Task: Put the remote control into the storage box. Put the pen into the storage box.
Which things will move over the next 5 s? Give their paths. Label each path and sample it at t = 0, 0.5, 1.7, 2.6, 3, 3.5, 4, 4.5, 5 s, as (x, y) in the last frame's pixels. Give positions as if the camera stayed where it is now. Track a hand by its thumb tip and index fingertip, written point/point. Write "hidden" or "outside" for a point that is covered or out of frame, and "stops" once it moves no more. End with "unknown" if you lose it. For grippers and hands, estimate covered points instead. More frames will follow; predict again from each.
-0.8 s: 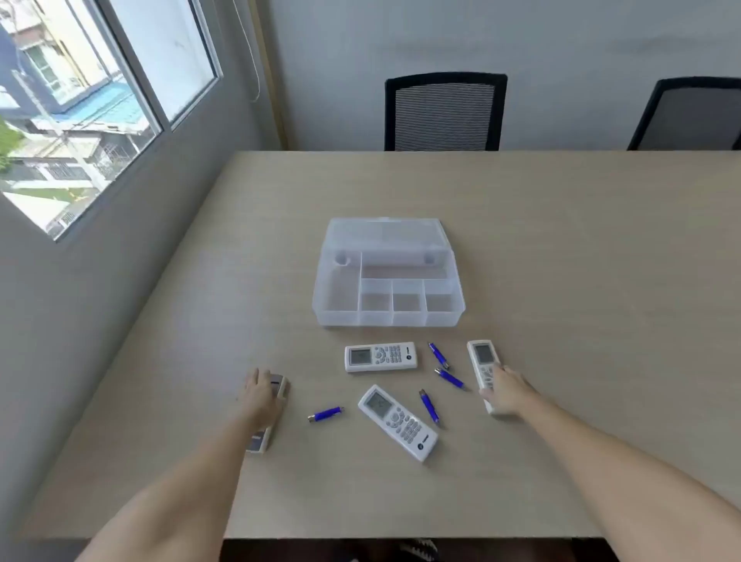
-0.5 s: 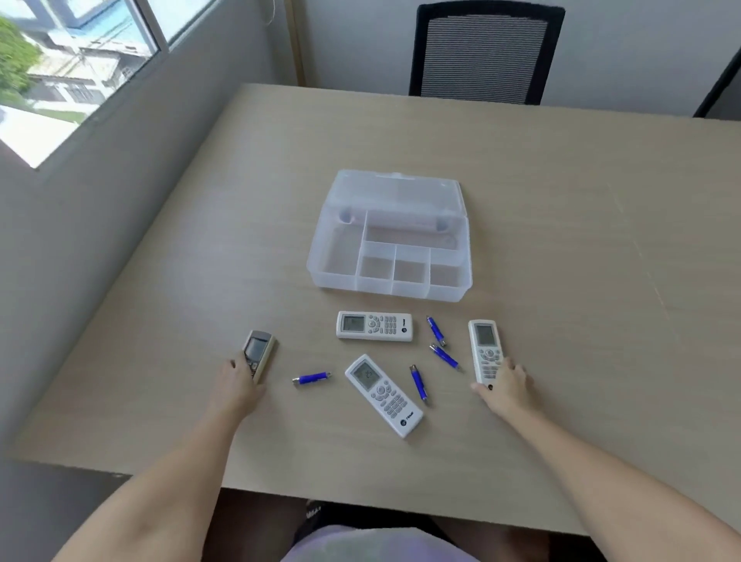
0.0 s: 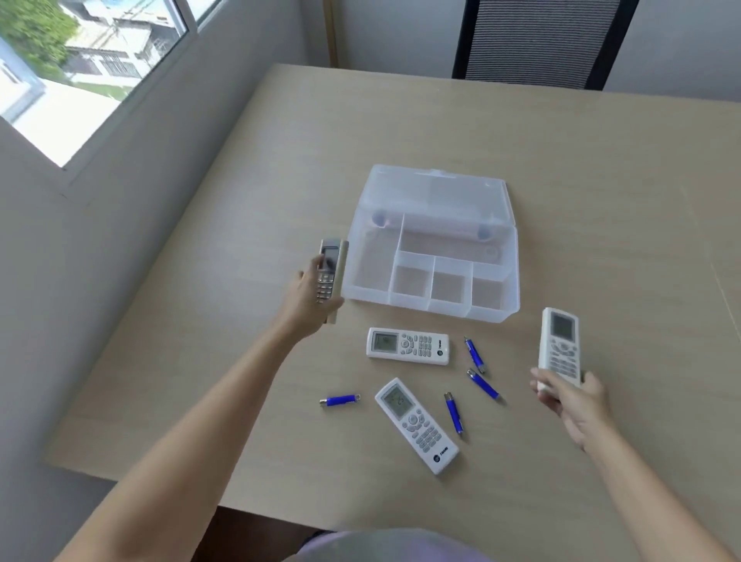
gray remote control: (331, 278) (377, 258) (382, 265) stops
white remote control: (560, 351) (478, 228) (436, 252) hidden hidden hidden hidden hidden hidden
white remote control: (408, 345) (408, 345) (412, 345) (435, 240) (440, 252) hidden hidden hidden hidden
white remote control: (417, 425) (417, 425) (415, 424) (519, 292) (507, 248) (444, 249) (437, 244) stops
short blue pen: (339, 400) (339, 400) (339, 400) (339, 400) (339, 400) (339, 400) (339, 400) (342, 401) (422, 292)
short blue pen: (484, 386) (484, 386) (484, 386) (484, 386) (484, 386) (484, 386) (484, 386) (483, 383) (521, 287)
left hand: (341, 299)/(323, 258) (388, 261)/(377, 247) (388, 366)/(389, 334) (419, 247)/(417, 227) (416, 252)/(427, 234) (349, 249)/(344, 225) (358, 249)/(345, 225) (339, 406)/(335, 395) (423, 303)/(418, 300)
right hand: (532, 374)/(545, 369) (491, 237)/(497, 229) (423, 426)/(438, 411) (534, 303)/(528, 291) (521, 253)/(521, 242) (469, 241)/(456, 236) (459, 235)/(462, 217) (473, 391)/(488, 385) (514, 295)/(521, 303)

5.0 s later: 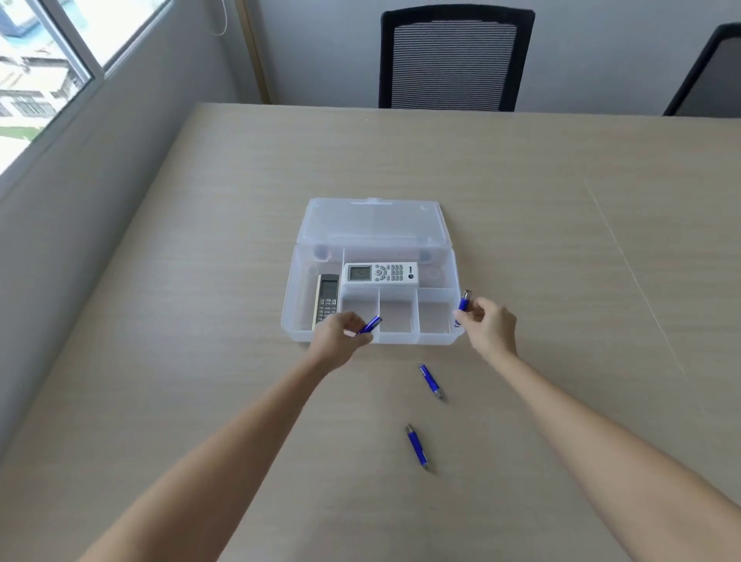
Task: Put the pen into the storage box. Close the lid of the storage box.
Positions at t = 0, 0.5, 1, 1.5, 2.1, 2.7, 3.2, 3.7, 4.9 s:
short blue pen: (369, 326) (399, 319) (425, 314) (425, 314) (425, 314) (425, 314) (425, 314) (425, 314) hidden
short blue pen: (463, 307) (445, 318) (442, 320) (442, 320) (442, 320) (442, 320) (442, 320) (442, 320) hidden
short blue pen: (417, 446) (417, 446) (417, 446) (405, 371) (429, 324) (434, 320) (434, 320) (434, 320) hidden
short blue pen: (431, 380) (431, 380) (431, 380) (455, 374) (457, 305) (447, 316) (447, 316) (447, 316) hidden
left hand: (370, 338)/(364, 336) (431, 315)/(423, 319) (418, 389)/(418, 387) (393, 373)/(393, 368) (425, 313)/(423, 300) (294, 284)/(282, 270) (289, 287)/(283, 265) (273, 268)/(291, 279) (358, 327)/(283, 290)
right hand: (458, 317)/(465, 324) (454, 315)/(465, 326) (471, 341)/(462, 354) (457, 384)/(464, 386) (463, 317)/(467, 320) (477, 252)/(472, 267) (444, 241)/(436, 230) (483, 186)/(450, 210) (381, 328)/(451, 285)

